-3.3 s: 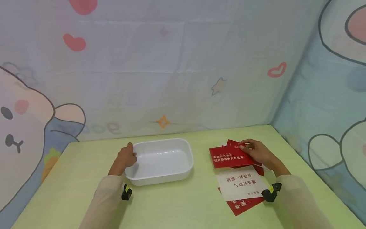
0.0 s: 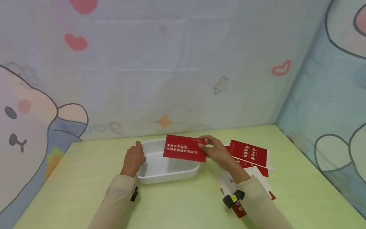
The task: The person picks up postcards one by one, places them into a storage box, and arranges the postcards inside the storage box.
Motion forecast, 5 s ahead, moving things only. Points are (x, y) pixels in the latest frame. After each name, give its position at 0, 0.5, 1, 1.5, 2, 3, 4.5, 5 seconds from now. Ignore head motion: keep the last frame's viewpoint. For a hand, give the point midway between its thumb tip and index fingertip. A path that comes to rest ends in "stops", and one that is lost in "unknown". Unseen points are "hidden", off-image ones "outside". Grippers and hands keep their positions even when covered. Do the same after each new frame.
red postcard with small horizontal text: (185, 148) (175, 151) (170, 148) (168, 149) (167, 154) (168, 158) (168, 160) (169, 161)
right hand: (203, 140) (193, 140) (187, 139) (185, 140) (184, 142) (185, 146) (184, 150) (183, 149)

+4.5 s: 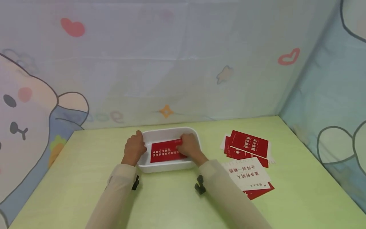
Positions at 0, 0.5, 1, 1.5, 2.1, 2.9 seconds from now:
right hand: (185, 141) (183, 141) (183, 141) (179, 138) (174, 137) (189, 135)

